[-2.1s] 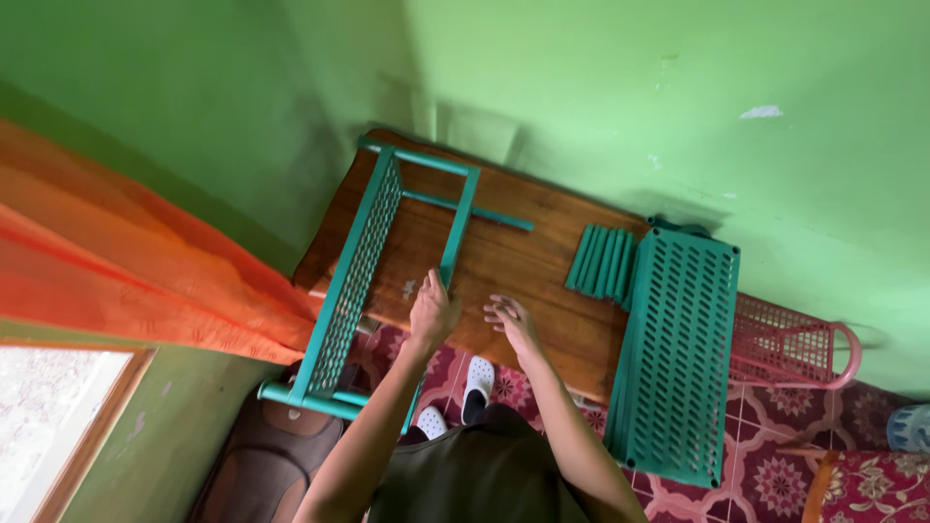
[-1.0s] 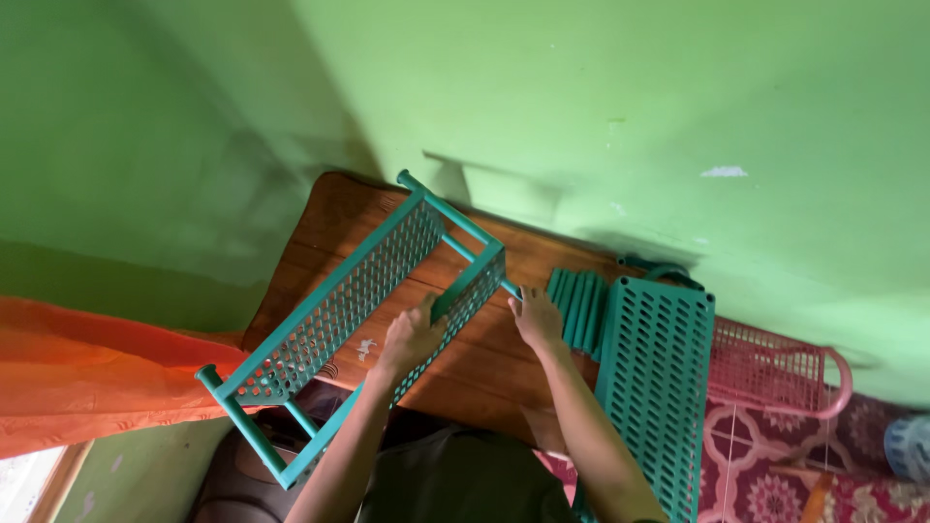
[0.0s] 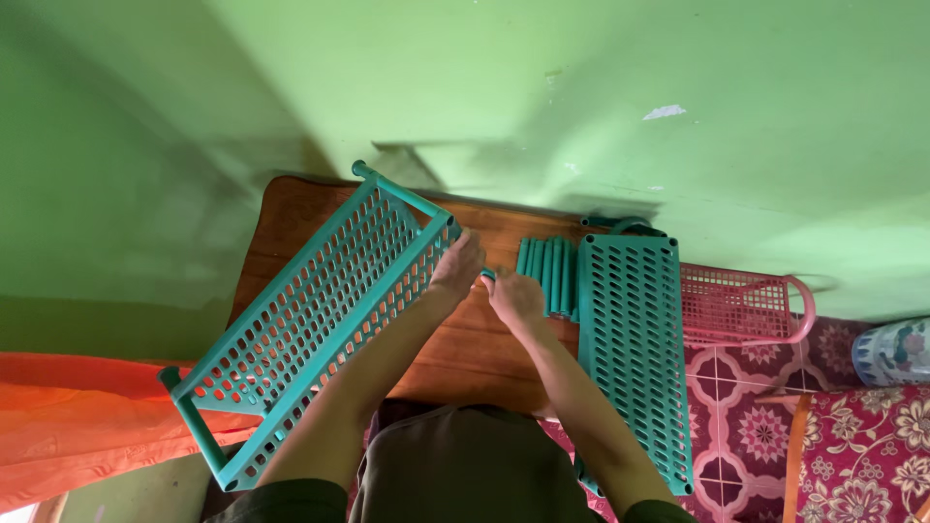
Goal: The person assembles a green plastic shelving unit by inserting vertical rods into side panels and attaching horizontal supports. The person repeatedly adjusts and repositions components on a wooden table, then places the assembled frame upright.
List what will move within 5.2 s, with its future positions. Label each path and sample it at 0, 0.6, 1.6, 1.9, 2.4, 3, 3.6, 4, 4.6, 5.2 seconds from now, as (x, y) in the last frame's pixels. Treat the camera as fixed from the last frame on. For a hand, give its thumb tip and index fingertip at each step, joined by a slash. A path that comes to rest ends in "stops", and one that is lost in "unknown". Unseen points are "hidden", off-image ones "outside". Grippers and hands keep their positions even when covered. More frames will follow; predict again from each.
green plastic two-tier shelf frame: (320, 320) (321, 326) (332, 329) (332, 329) (332, 329) (332, 329) (332, 329) (357, 316) (361, 309) (385, 317)
green plastic rod: (496, 279) (513, 305) (507, 343) (497, 317) (536, 291) (544, 276) hidden hidden hidden hidden
left hand: (465, 283)/(468, 251) (466, 288)/(467, 272) (508, 299)/(503, 287) (493, 282)/(489, 270) (536, 305)/(528, 302) (533, 296)/(532, 284) (502, 303)/(504, 290) (414, 362)/(382, 339) (374, 439)/(366, 438) (408, 478)/(393, 450)
right hand: (480, 279)/(499, 285) (503, 299)/(514, 319) (514, 315)/(499, 327) (502, 345)/(495, 346) (529, 328)/(533, 322) (536, 306)/(548, 302) (520, 312)/(526, 310) (460, 360)/(464, 354) (421, 404)/(420, 380) (423, 463)/(421, 408)

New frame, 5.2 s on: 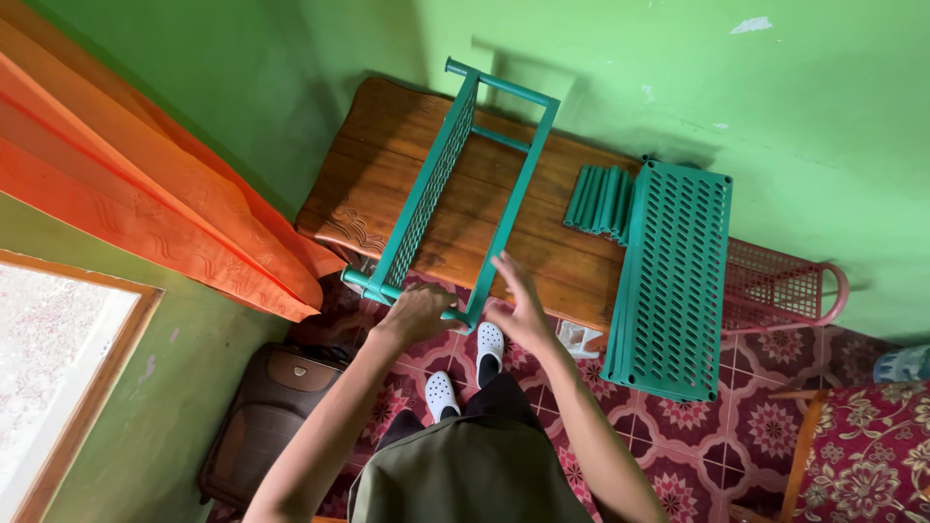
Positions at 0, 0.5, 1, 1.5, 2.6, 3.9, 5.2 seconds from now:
green plastic two-tier shelf frame: (462, 198) (467, 194) (469, 194) (468, 190) (476, 185) (436, 208) (421, 224)
left hand: (465, 330)/(452, 310) (482, 326)/(466, 300) (496, 325)/(470, 307) (498, 326)/(461, 322) (488, 324)/(480, 300) (490, 240)/(493, 194) (542, 174)/(549, 154)
right hand: (486, 312)/(495, 260) (481, 324)/(486, 298) (494, 321)/(494, 298) (494, 317)/(495, 297) (488, 314)/(503, 302) (544, 153)/(554, 142) (545, 160)/(545, 162)

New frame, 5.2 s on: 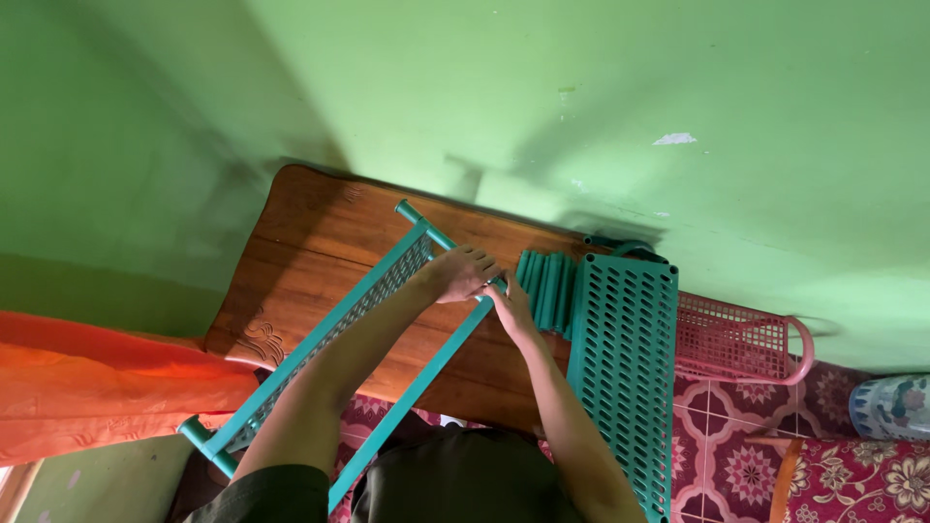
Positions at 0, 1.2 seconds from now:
green plastic two-tier shelf frame: (356, 356) (358, 379)
left hand: (484, 295)/(490, 272) (463, 281)/(452, 247)

